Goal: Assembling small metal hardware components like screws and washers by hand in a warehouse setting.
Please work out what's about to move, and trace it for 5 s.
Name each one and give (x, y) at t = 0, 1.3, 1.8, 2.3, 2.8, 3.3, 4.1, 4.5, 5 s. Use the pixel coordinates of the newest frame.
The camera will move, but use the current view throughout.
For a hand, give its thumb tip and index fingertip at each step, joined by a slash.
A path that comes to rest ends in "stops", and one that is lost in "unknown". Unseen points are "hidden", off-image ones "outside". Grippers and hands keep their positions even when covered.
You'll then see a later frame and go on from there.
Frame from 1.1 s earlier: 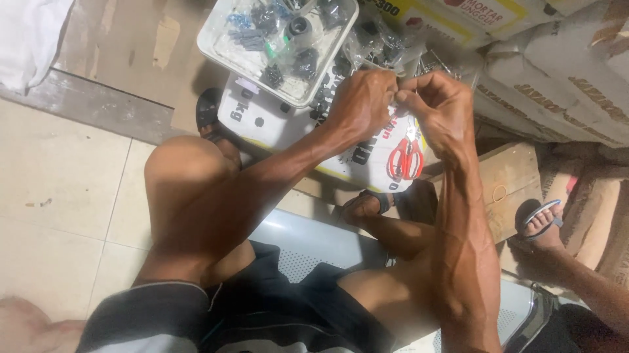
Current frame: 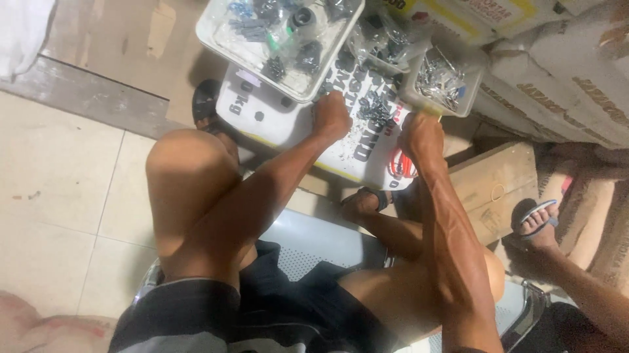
small metal screw: hidden hidden hidden hidden (386, 100) (453, 90) (417, 76) (404, 91) hidden
left hand: (341, 115)/(339, 108) (332, 111)/(332, 114) (338, 113)/(342, 118) (342, 108)/(345, 113) (383, 105)/(389, 98) (429, 99)/(433, 109) (417, 73)/(407, 62) (396, 75)/(399, 92) (384, 83)/(387, 90)
right hand: (397, 134)/(402, 133) (382, 100)/(378, 95) (378, 96)/(376, 91) (367, 107)/(368, 97) (404, 101)/(396, 100) (474, 83)/(460, 79) (422, 76)/(427, 78) (403, 99)/(413, 97) (422, 118)/(404, 94)

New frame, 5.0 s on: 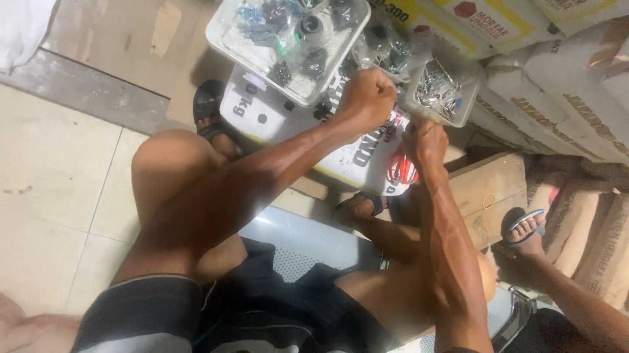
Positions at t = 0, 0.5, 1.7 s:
left hand: (389, 93)/(391, 100) (386, 85)/(388, 79) (390, 78)/(393, 74)
right hand: (421, 128)/(405, 104) (396, 143)/(397, 140) (413, 98)/(411, 97)

